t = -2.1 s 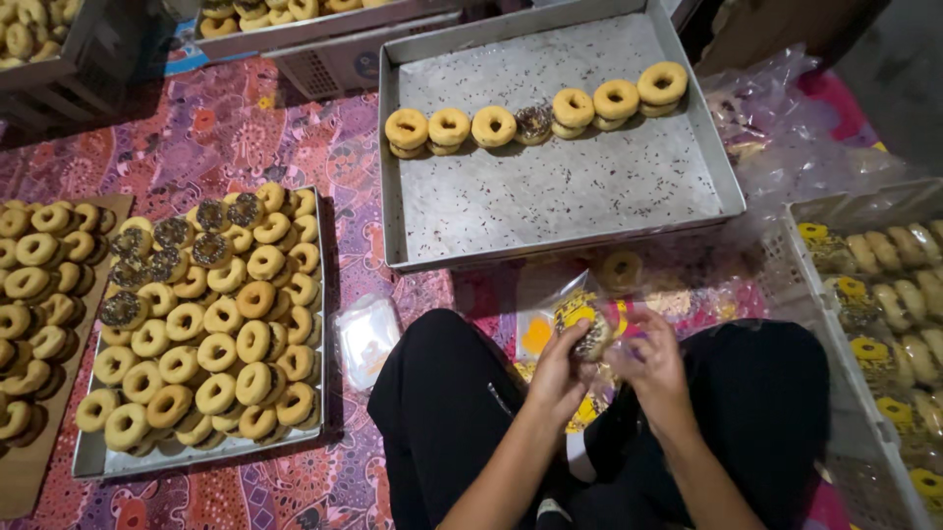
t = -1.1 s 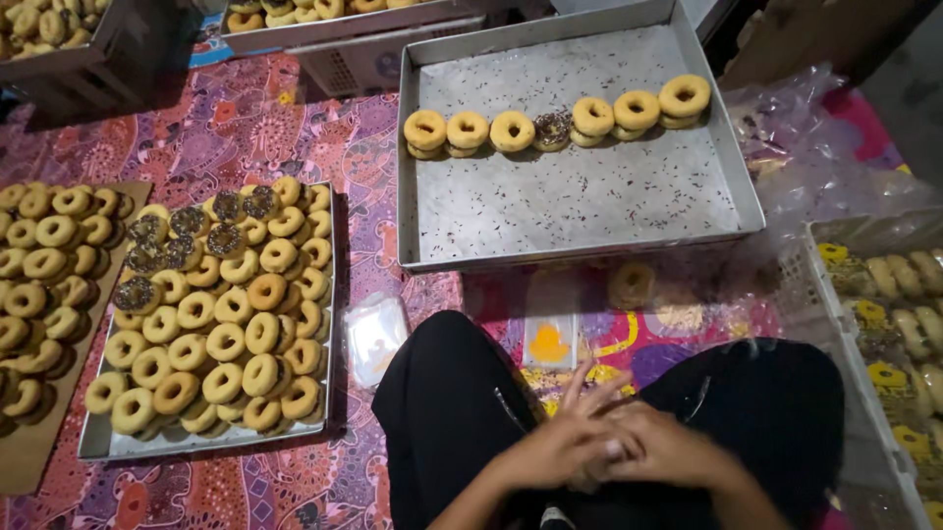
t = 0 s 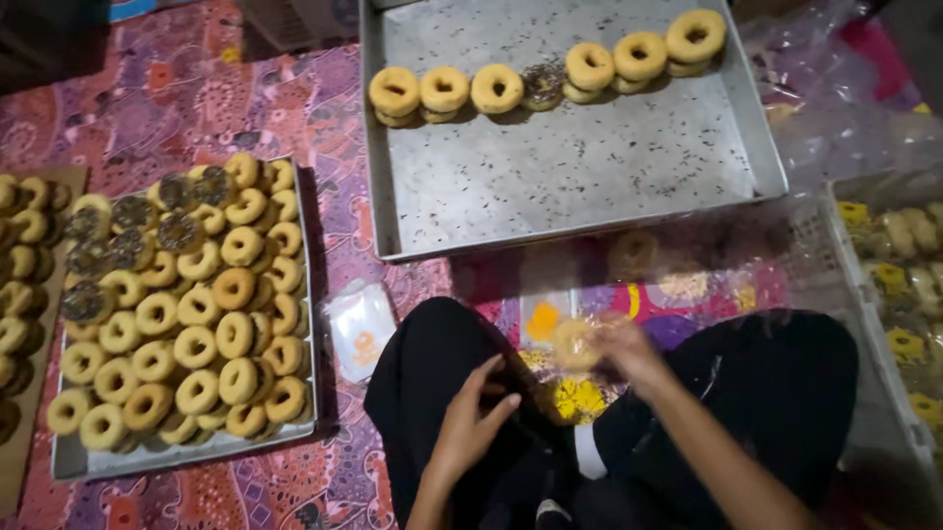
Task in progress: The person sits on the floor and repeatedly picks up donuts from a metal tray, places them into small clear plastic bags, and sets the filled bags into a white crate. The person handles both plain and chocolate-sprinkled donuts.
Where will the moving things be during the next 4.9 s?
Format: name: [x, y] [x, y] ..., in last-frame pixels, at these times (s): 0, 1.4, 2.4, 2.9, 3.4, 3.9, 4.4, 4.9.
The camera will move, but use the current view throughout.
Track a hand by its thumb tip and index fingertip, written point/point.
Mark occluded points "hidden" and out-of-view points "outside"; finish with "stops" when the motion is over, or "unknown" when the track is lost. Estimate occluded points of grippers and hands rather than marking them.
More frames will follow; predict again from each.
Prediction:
sprinkled donut in clear bag: [576, 346] hidden [642, 253] stops
chocolate-sprinkled donut: [497, 88] [497, 88] [598, 348] [621, 369] [632, 447] [599, 466] [600, 440] [470, 360]
clear plastic bag with yellow logo: hidden [493, 289] [571, 297] [614, 363] [623, 427] [598, 453] [605, 453] [468, 357]
left hand: [515, 400]/[502, 362] [481, 266]/[495, 264] [585, 311]/[592, 289] [616, 368]/[573, 318] [619, 413]/[619, 402] [607, 430]/[611, 413] [569, 405]/[600, 392] [451, 394]/[450, 390]
right hand: [593, 338]/[596, 319] [519, 144]/[512, 119] [631, 354]/[616, 325] [651, 358]/[646, 341] [656, 379]/[662, 365] [626, 411]/[621, 393] [584, 449]/[573, 429] [506, 367]/[504, 367]

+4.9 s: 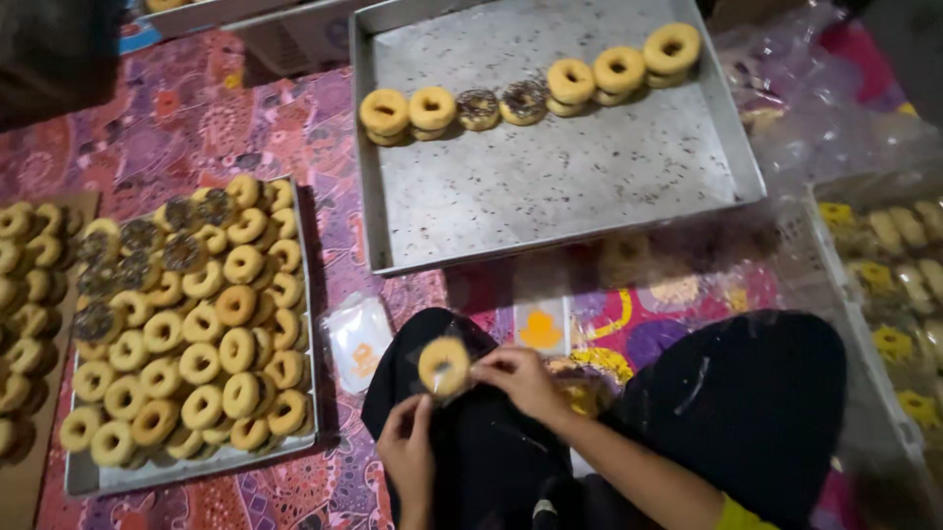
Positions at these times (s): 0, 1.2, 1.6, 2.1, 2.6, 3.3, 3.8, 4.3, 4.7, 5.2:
sprinkled donut in clear bag: [625, 253] [625, 253] [625, 253] [663, 276] outside hidden hidden hidden hidden hidden
chocolate-sprinkled donut: [443, 365] [732, 300] [915, 192] [931, 183] [931, 183] hidden hidden hidden hidden hidden
chocolate-sprinkled donut: [570, 79] [570, 79] [570, 79] [570, 79] [570, 79] [570, 79] [570, 79] [570, 79] [582, 97] [580, 357]
clear plastic bag with yellow logo: [443, 362] [724, 305] [916, 189] [930, 178] [930, 178] hidden hidden hidden hidden hidden
clear plastic bag with yellow logo: hidden hidden hidden hidden hidden [542, 315] [535, 333] [474, 315] [497, 310] [539, 311]
left hand: [429, 399]/[428, 395] [594, 311]/[617, 315] [600, 256]/[591, 245] [658, 270]/[658, 277] [520, 289]/[527, 293] [534, 316]/[510, 280] [524, 326]/[498, 302] [459, 297]/[468, 295] [471, 290]/[480, 286] [549, 314]/[554, 295]
right hand: [483, 370]/[482, 370] [734, 330]/[743, 274] [914, 191]/outside [734, 297]/[714, 252] outside [591, 309]/[578, 287] [516, 309]/[529, 310] [536, 154]/[530, 131] [598, 102]/[596, 89] [609, 352]/[590, 331]

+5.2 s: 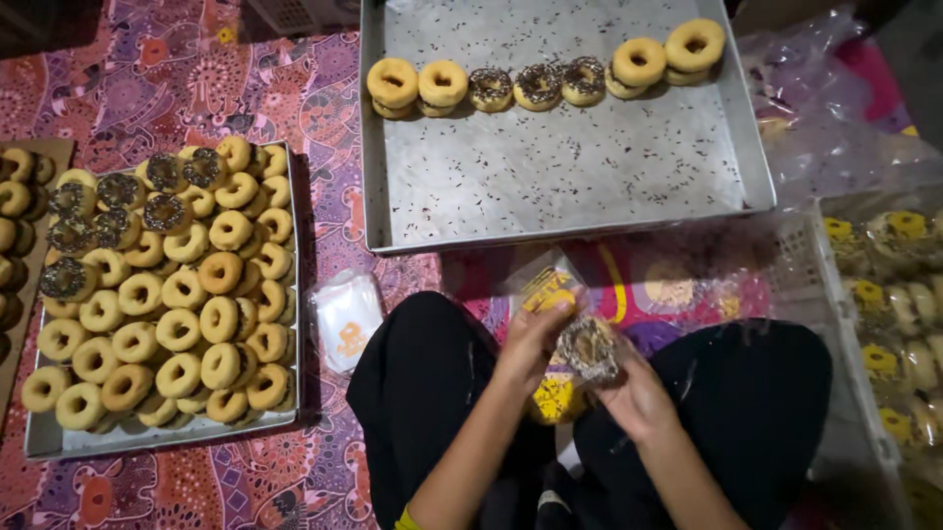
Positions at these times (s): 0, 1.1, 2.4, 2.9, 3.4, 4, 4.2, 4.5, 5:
chocolate-sprinkled donut: [588, 347] [572, 423] [591, 249] [600, 264] stops
clear plastic bag with yellow logo: [551, 299] [578, 422] [592, 250] hidden hidden hidden hidden hidden hidden
clear plastic bag with yellow logo: hidden hidden hidden [542, 323] [530, 319] [529, 304] [539, 312] [540, 319] [548, 323]
left hand: [563, 303]/[568, 284] [581, 427]/[599, 424] [512, 300]/[505, 277] [517, 305]/[513, 283] [519, 312]/[508, 276] [504, 267]/[500, 265] [508, 274]/[526, 274] [539, 306]/[547, 291] [526, 294]/[542, 299]
right hand: [620, 344]/[599, 322] [653, 357]/[649, 327] [591, 268]/[610, 267] [520, 282]/[519, 265] [518, 292]/[527, 288] [539, 282]/[536, 277] [577, 298]/[568, 292] [577, 309]/[569, 305] [586, 311]/[593, 298]

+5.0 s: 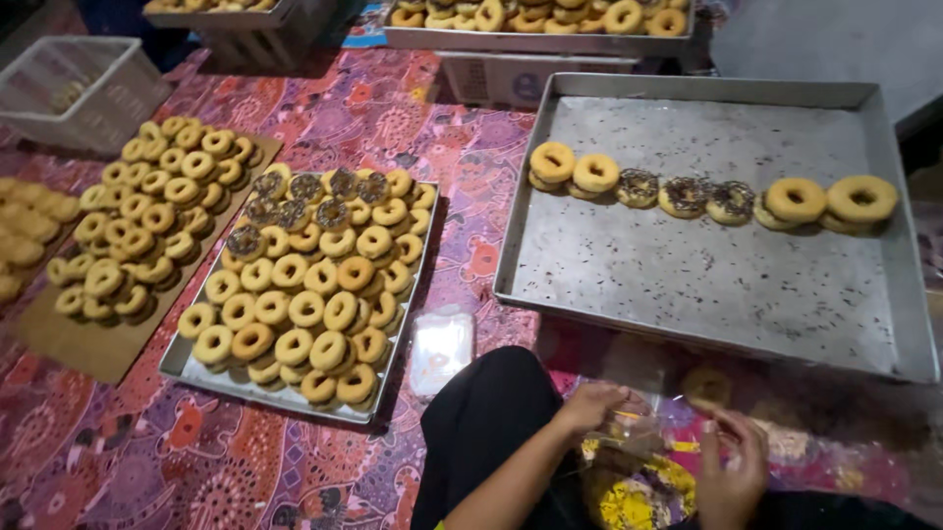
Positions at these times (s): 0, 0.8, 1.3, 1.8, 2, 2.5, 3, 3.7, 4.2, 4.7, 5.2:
chocolate-sprinkled donut: [796, 199] [796, 199] [796, 199] [794, 189] [810, 193] [645, 460] [666, 456] outside outside outside outside
clear plastic bag with yellow logo: [642, 427] [612, 441] [667, 391] [584, 388] [596, 384] [636, 383] [647, 421] [650, 515] [650, 521] outside outside
left hand: [627, 390]/[641, 401] [623, 388]/[633, 402] [619, 376]/[606, 364] [567, 355]/[584, 358] [569, 352]/[586, 357] [610, 375]/[639, 380] [648, 425]/[657, 419] [651, 491]/[663, 486] [648, 527]/[671, 510] outside [608, 483]/[646, 476]
right hand: [695, 427]/[706, 416] [621, 432]/[627, 410] [635, 454]/[651, 410] [787, 204]/[798, 194] [812, 211]/[815, 206] [685, 474]/[667, 448] [684, 475]/[705, 429] [683, 507]/[678, 481] [717, 512]/[717, 490] [712, 529]/[709, 511] outside/[608, 523]

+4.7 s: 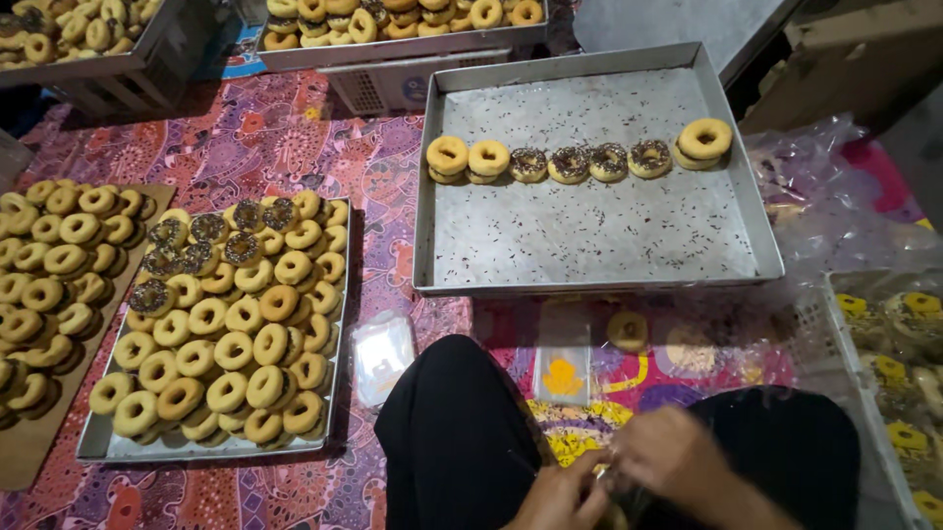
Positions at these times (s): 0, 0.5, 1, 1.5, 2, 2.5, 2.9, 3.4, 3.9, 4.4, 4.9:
chocolate-sprinkled donut: [619, 498] [566, 473] [473, 419] [645, 333] stops
clear plastic bag with yellow logo: [616, 493] [566, 473] [473, 417] [645, 333] hidden hidden hidden hidden hidden hidden hidden
clear plastic bag with yellow logo: [561, 365] [561, 365] [561, 365] [561, 365] [576, 366] [574, 348] [580, 372] [579, 370] [571, 361] stops
left hand: [601, 479]/[610, 452] [538, 423]/[571, 408] [452, 434]/[448, 430] [560, 376]/[555, 342] [554, 373]/[546, 345] [553, 375]/[539, 346] [555, 363]/[536, 350] [550, 360]/[533, 355] [547, 366]/[538, 349] [561, 383]/[542, 351] [551, 365]/[536, 350]
right hand: [641, 441]/[635, 427] [564, 493]/[555, 463] [500, 430]/[503, 428] [639, 339]/[650, 343] [556, 344]/[556, 330] [565, 362]/[572, 354] [571, 365]/[579, 362] [590, 363]/[592, 358] [594, 353]/[597, 340] [552, 344]/[556, 329] [553, 345]/[570, 339]

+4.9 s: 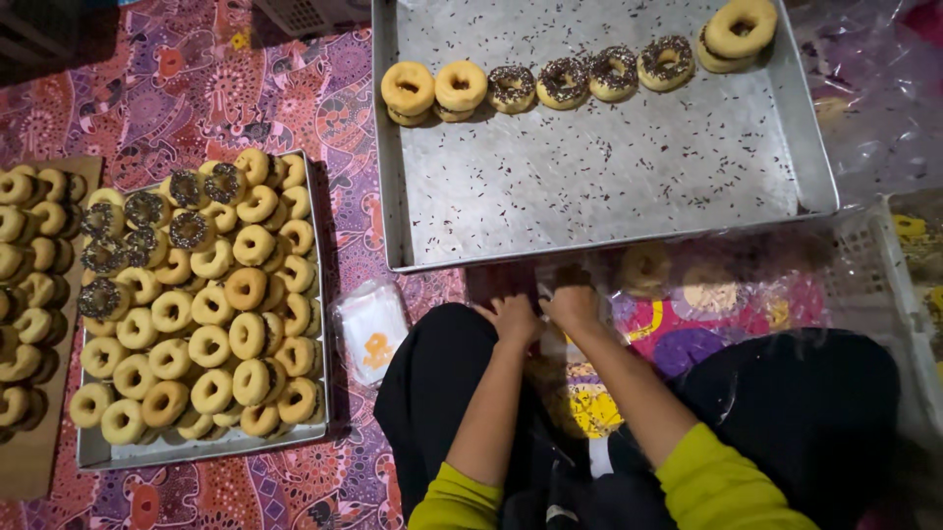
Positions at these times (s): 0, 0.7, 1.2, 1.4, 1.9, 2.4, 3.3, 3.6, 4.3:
clear plastic bag with yellow logo: [563, 317] [564, 317] [575, 324] [577, 323] [568, 330] [579, 319] [574, 340] [564, 340] [576, 331]
left hand: [543, 318]/[526, 302] [536, 322]/[524, 304] [546, 299]/[536, 303] [543, 308]/[537, 300] [550, 329]/[536, 299] [536, 296]/[522, 289] [545, 292]/[541, 294] [548, 290]/[549, 295] [562, 291]/[558, 297]
right hand: [544, 297]/[561, 286] [554, 299]/[563, 279] [601, 296]/[599, 294] [611, 298]/[614, 286] [546, 304]/[549, 292] [565, 291]/[575, 288] [562, 313]/[564, 299] [555, 323]/[567, 299] [582, 303]/[577, 295]

